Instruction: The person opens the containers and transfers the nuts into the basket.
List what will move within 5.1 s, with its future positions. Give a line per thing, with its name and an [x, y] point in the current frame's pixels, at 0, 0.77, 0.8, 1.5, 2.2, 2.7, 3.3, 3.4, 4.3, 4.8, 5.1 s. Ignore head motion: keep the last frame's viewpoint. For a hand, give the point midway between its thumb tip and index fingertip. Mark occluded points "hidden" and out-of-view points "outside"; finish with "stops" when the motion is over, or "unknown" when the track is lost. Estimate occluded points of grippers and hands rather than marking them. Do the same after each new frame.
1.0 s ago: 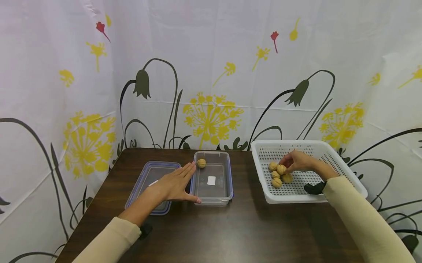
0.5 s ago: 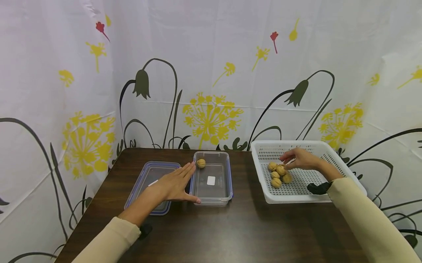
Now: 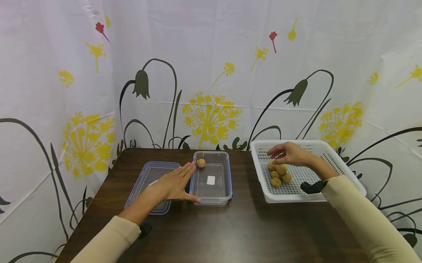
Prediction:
light brown walnut: [201, 164] [201, 164] [201, 164] [201, 164] [201, 164] [201, 164] [200, 167] [201, 169] [201, 173] [203, 173] [206, 172]
right hand: [261, 159] [236, 156] [234, 156] [209, 161] [200, 162] [196, 164] [195, 167] [195, 168] [192, 173] [195, 173] [198, 171]

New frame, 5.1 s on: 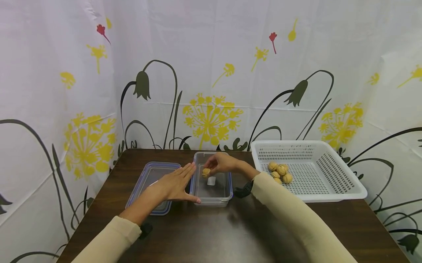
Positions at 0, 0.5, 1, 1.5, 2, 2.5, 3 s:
light brown walnut: [206, 172] [216, 170] [231, 166] [253, 161] [275, 158] [290, 161] [293, 169]
right hand: [199, 172] [208, 169] [224, 166] [244, 161] [265, 157] [280, 160] [284, 168]

